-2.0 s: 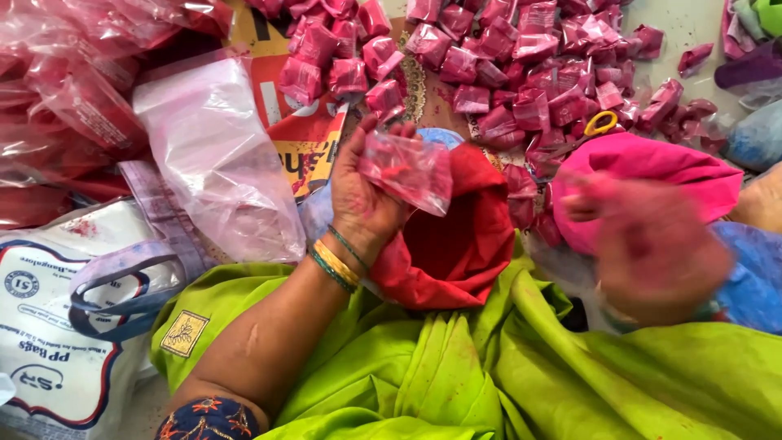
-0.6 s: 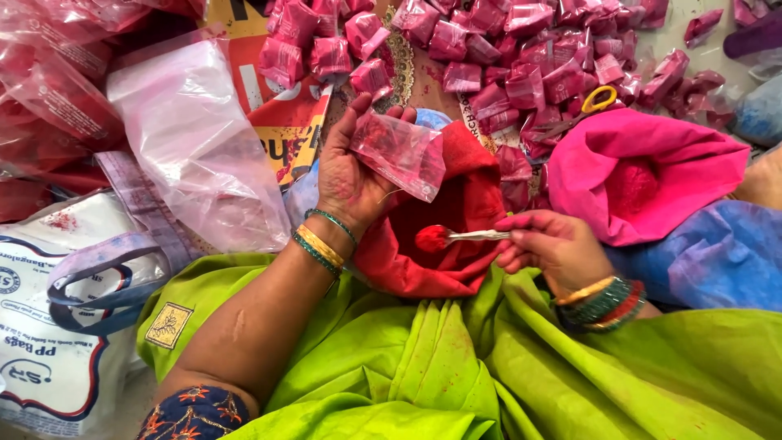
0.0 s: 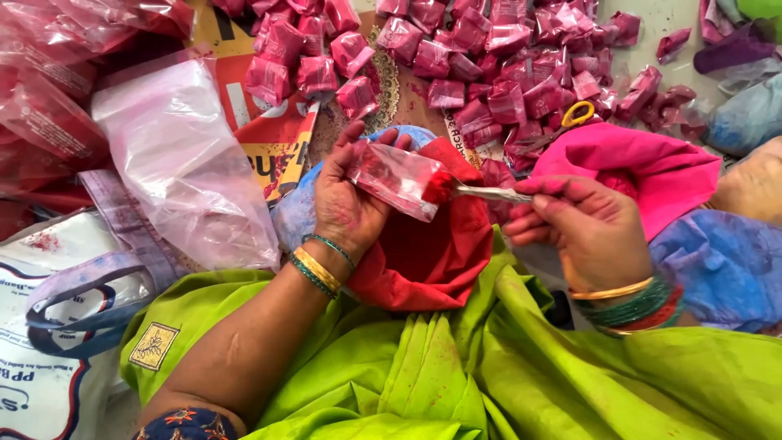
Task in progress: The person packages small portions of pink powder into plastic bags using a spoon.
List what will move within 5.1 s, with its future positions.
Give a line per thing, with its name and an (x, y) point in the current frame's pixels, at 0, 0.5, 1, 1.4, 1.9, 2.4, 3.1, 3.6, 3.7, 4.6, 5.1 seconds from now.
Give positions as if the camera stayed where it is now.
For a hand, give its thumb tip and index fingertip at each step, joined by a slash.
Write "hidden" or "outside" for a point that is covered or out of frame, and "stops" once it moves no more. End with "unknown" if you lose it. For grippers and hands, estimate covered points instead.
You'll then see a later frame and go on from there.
metal spoon: (477, 191) (517, 166) (461, 236) (437, 266) (463, 243) (458, 179) (438, 234) (429, 258) (430, 261) (461, 164) (518, 164)
small clear plastic bag with red powder: (395, 178) (380, 167) (379, 172) (379, 171) (382, 169) (400, 169) (362, 148) (372, 153) (374, 155) (385, 157) (366, 143)
left hand: (348, 144)/(360, 125) (333, 142)/(349, 118) (332, 143)/(348, 120) (333, 142)/(349, 117) (333, 142)/(348, 117) (348, 143)/(358, 122) (307, 126)/(327, 108) (314, 131)/(332, 113) (315, 132)/(334, 113) (328, 130)/(349, 115) (320, 129)/(354, 114)
right hand: (538, 203)/(522, 191) (576, 209)/(570, 192) (450, 267)/(432, 252) (461, 267)/(449, 261) (524, 244)/(509, 236) (505, 194)/(492, 177) (467, 240)/(450, 225) (453, 260)/(440, 254) (463, 256)/(451, 251) (510, 184)/(495, 165) (561, 202)/(553, 179)

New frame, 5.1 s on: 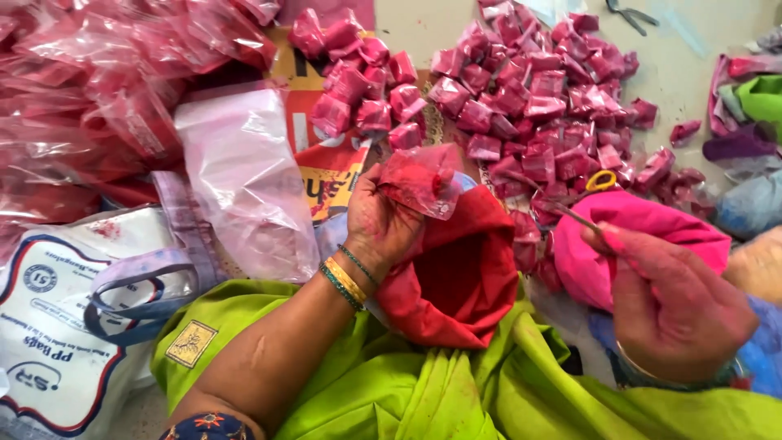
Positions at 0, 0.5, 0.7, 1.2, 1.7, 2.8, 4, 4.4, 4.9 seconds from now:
metal spoon: (574, 216) (478, 279) (461, 291) (499, 260) (479, 206) (474, 293) stops
small clear plastic bag with red powder: (419, 180) (399, 181) (405, 183) (416, 187) (427, 185) (521, 196) (509, 223) (502, 230) (502, 230)
left hand: (380, 162)/(413, 153) (372, 159)/(411, 146) (372, 159)/(417, 149) (377, 161)/(412, 153) (384, 159)/(417, 157) (442, 179)/(489, 197) (451, 188)/(500, 210) (440, 176)/(495, 202) (461, 209)/(499, 214)
right hand: (610, 254)/(606, 233) (482, 286)/(469, 276) (485, 292)/(471, 285) (565, 266)/(549, 256) (535, 246)/(520, 223) (569, 226)/(566, 221) (554, 254)/(551, 235) (544, 262)/(543, 243) (555, 265)/(550, 246)

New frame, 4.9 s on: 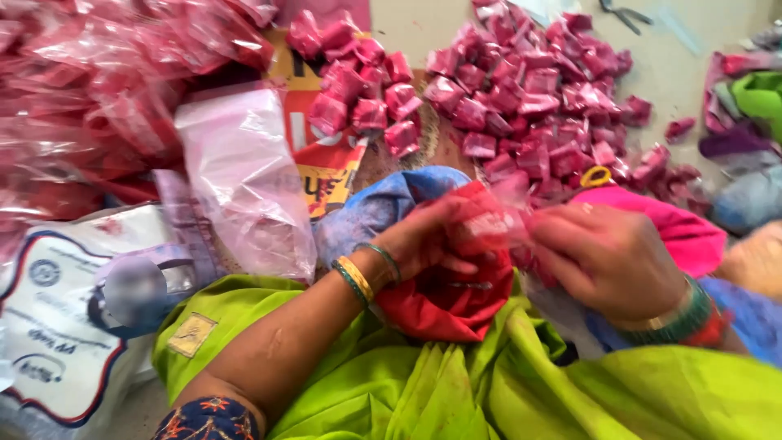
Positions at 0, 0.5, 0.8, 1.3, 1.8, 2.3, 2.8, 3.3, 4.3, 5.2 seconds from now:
small clear plastic bag with red powder: (489, 220) (480, 222) (454, 223) (433, 233) (416, 247) (380, 221) (309, 50) outside hidden hidden
left hand: (450, 201)/(488, 207) (480, 261)/(495, 230) (457, 223)/(464, 211) (421, 240)/(415, 217) (397, 226)/(395, 226) (394, 256)/(396, 229) (299, 42)/(313, 56) outside (313, 122)/(306, 113) (375, 139)/(369, 127)
right hand: (539, 251)/(534, 233) (536, 238)/(526, 213) (531, 272)/(530, 244) (550, 313)/(546, 296) (557, 320)/(555, 304) (546, 321)/(542, 304) (539, 304)/(535, 285) (544, 312)/(539, 292) (500, 233)/(489, 211) outside

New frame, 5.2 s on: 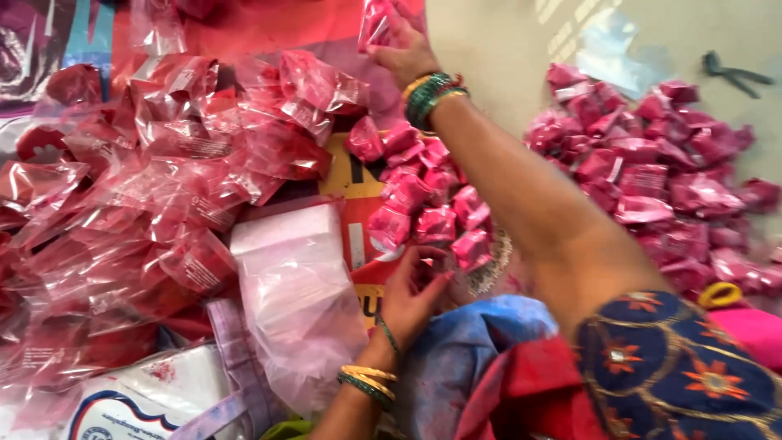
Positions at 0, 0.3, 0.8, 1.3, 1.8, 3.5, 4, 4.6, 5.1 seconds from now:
small packet of pink powder: (376, 23) (644, 103) outside outside outside hidden hidden hidden hidden
small clear pink-tinted plastic bag: hidden hidden hidden hidden hidden hidden hidden outside (601, 313)
left hand: (453, 276)/(444, 258) (456, 284)/(447, 263) (446, 283)/(435, 263) (447, 281)/(437, 262) (440, 278)/(431, 260) (418, 259)/(411, 240) (418, 259)/(411, 241) (431, 284)/(419, 254) (531, 411)/(486, 320)
right hand: (374, 46)/(380, 12) (652, 159)/(655, 77) outside outside outside unknown

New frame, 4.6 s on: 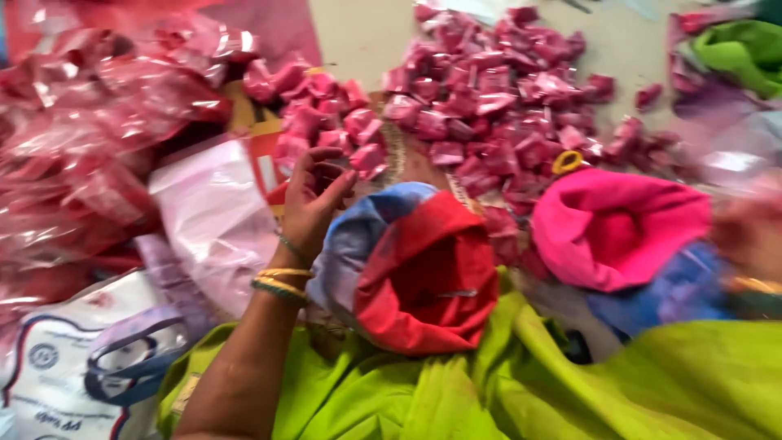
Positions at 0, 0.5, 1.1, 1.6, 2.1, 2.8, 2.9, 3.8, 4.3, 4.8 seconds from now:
metal spoon: (455, 295) (455, 295) hidden hidden hidden (458, 301) (469, 296) (468, 246) (462, 281) (464, 282)
small clear pink-tinted plastic bag: (723, 149) (490, 182) (441, 239) (395, 206) (406, 219) (418, 226) (421, 229) (433, 248) (430, 282) (424, 262)
left hand: (356, 178)/(344, 154) (433, 256)/(405, 207) (446, 275)/(452, 198) (415, 229)/(408, 190) (421, 245)/(417, 183) (418, 263)/(427, 199) (419, 266)/(431, 202) (411, 283)/(436, 220) (400, 324)/(452, 264) (406, 311)/(448, 249)
right hand: (701, 199)/(700, 201) (520, 244)/(516, 239) (470, 289)/(458, 283) (475, 305)/(490, 284) (477, 279)/(480, 273) (487, 293)/(492, 295) (508, 290)/(511, 291) (507, 255)/(510, 261) (507, 308)/(504, 302) (480, 298)/(476, 291)

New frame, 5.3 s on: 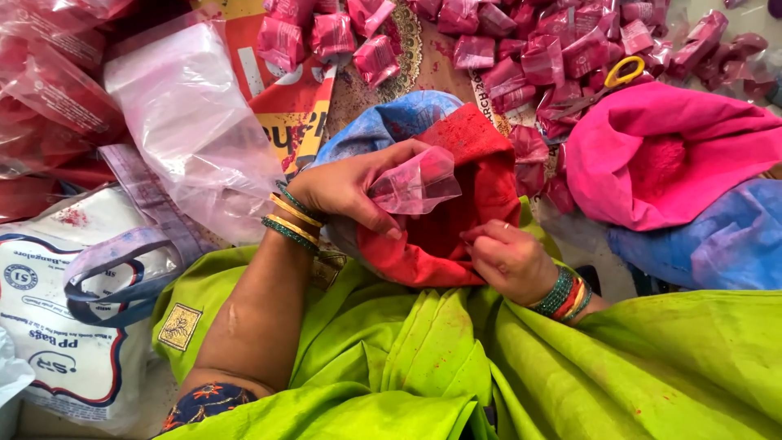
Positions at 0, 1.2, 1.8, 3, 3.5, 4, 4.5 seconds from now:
metal spoon: hidden (524, 165) (494, 209) (503, 216) (496, 169) (546, 179) hidden
right hand: (471, 251)/(476, 249) (589, 167)/(608, 173) (538, 210)/(537, 203) (556, 213)/(565, 214) (561, 189)/(570, 192) (585, 188)/(591, 183) (476, 255)/(474, 249)

